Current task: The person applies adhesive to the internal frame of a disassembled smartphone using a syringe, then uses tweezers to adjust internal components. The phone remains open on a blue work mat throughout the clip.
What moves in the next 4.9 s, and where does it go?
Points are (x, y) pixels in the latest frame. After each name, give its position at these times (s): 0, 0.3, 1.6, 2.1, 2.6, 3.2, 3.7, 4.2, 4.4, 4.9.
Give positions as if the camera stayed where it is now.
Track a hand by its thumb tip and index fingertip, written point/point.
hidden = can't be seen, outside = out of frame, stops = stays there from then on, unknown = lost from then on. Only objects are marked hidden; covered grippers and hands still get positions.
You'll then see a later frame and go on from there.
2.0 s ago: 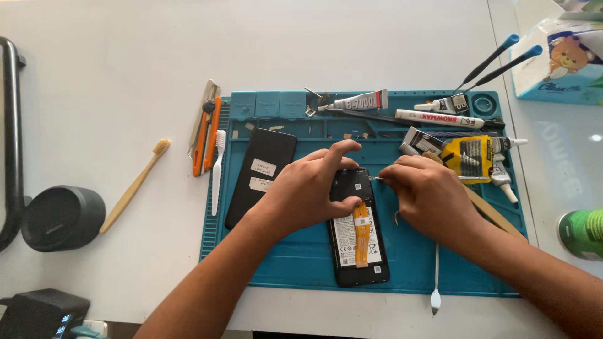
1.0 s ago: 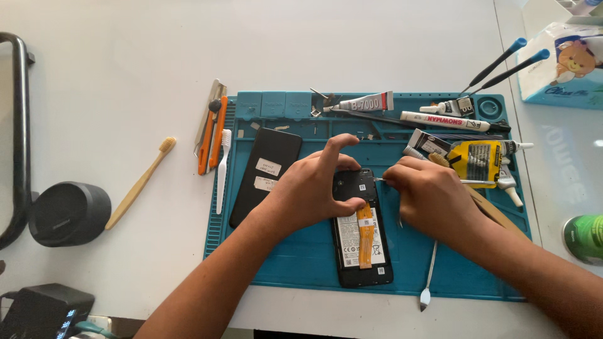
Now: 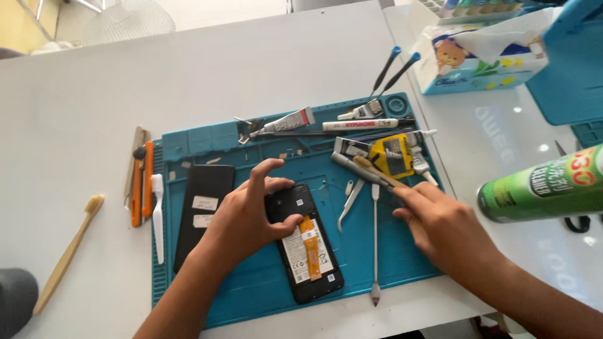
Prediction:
gray precision screwdriver: (358, 169) (359, 177) (304, 142) (305, 149) (302, 154) (303, 160) (306, 158) stops
thin metal pry tool: (392, 184) hidden (406, 245) (406, 245) (406, 245) (406, 245) hidden hidden hidden hidden
left hand: (296, 223)/(283, 172) (293, 224)/(280, 172) (292, 219)/(267, 163) stops
right hand: (399, 216)/(392, 188) (391, 223)/(386, 205) (301, 166)/(299, 109) (298, 164)/(307, 118) (299, 172)/(303, 129) (303, 180)/(301, 140) (303, 176)/(306, 136) (305, 173)/(310, 129) stops

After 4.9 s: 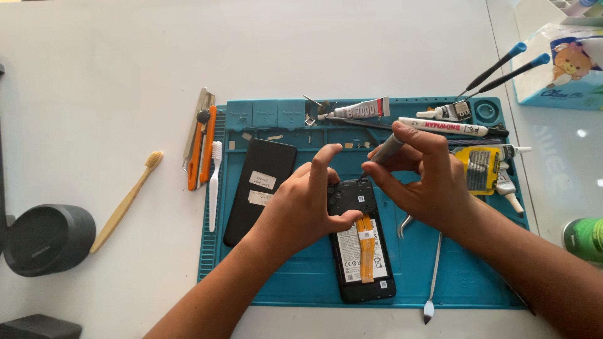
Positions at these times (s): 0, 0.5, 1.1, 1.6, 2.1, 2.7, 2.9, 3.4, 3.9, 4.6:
right hand: (375, 168)/(398, 124) (374, 174)/(394, 129) (374, 170)/(397, 125) (374, 170)/(397, 128) (369, 168)/(402, 127) (376, 173)/(403, 136) (375, 176)/(402, 136) (373, 178)/(402, 138) (367, 179)/(401, 139) (377, 171)/(407, 131)

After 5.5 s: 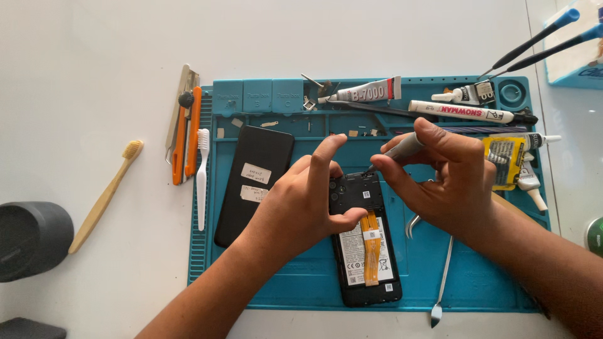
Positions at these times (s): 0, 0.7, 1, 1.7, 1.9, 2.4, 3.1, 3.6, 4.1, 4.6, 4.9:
gray precision screwdriver: (401, 150) (377, 155) (386, 150) (379, 152) (384, 155) (389, 162) (389, 162) (391, 160) (395, 160) (399, 160) (408, 156)
right hand: (381, 168)/(423, 130) (362, 177)/(377, 144) (376, 168)/(385, 131) (375, 174)/(377, 135) (378, 175)/(381, 139) (369, 193)/(390, 143) (371, 182)/(387, 141) (368, 192)/(391, 137) (381, 178)/(397, 137) (396, 169)/(404, 130) (390, 173)/(415, 127)

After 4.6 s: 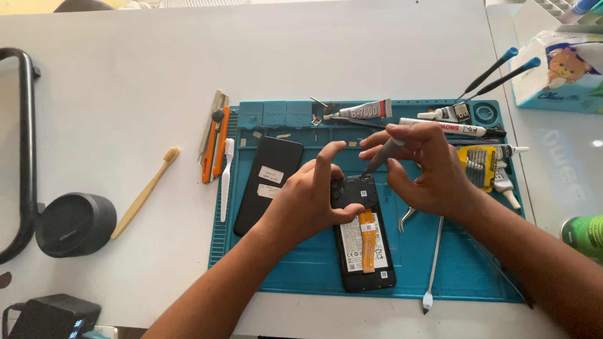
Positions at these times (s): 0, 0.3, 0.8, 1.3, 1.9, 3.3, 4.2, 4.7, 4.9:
gray precision screwdriver: (383, 153) (390, 149) (410, 159) (419, 164) (430, 172) stops
metal spudger with wide flat blades: (436, 252) (436, 252) (436, 252) (436, 252) (432, 256) (451, 166) (438, 160) (438, 159) (443, 157)
right hand: (385, 167)/(388, 132) (380, 169)/(395, 129) (395, 175)/(389, 138) (401, 190)/(397, 156) (450, 255)/(423, 251) (434, 163)/(430, 166) (434, 158)/(430, 156) (437, 156)/(432, 155) (449, 149)/(445, 148)

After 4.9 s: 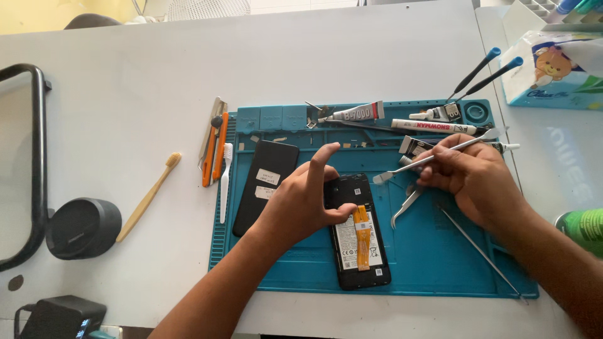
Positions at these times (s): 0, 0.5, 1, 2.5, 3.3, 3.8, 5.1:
metal spudger with wide flat blades: (435, 156) (431, 195) (428, 210) (448, 224) stops
black motherboard cover plate: (349, 191) (349, 191) (349, 191) (355, 164) (352, 153) stops
left hand: (349, 212)/(339, 155) (351, 212)/(341, 147) (352, 213)/(342, 147) (340, 183)/(342, 145) (330, 155)/(332, 140) (333, 164)/(334, 140) (332, 164)/(341, 151)
right hand: (441, 149)/(437, 148) (431, 221)/(422, 181) (427, 232)/(423, 197) (379, 181)/(367, 164) (378, 148)/(369, 136) (373, 155)/(362, 144) (370, 172)/(358, 155)

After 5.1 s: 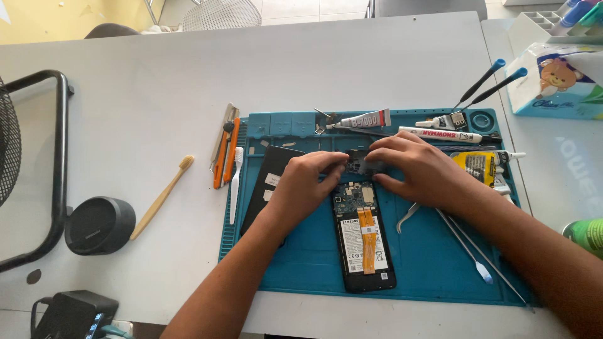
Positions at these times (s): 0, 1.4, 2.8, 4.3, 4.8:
gray precision screwdriver: hidden (432, 177) (463, 168) (420, 251) (417, 251)
left hand: (340, 169)/(348, 157) (316, 156)/(323, 147) (319, 157)/(323, 146) (309, 172)/(314, 162) (316, 193)/(325, 186)
right hand: (377, 178)/(364, 161) (431, 150)/(412, 151) (469, 191)/(464, 184) (409, 272)/(431, 230) (409, 267)/(436, 224)

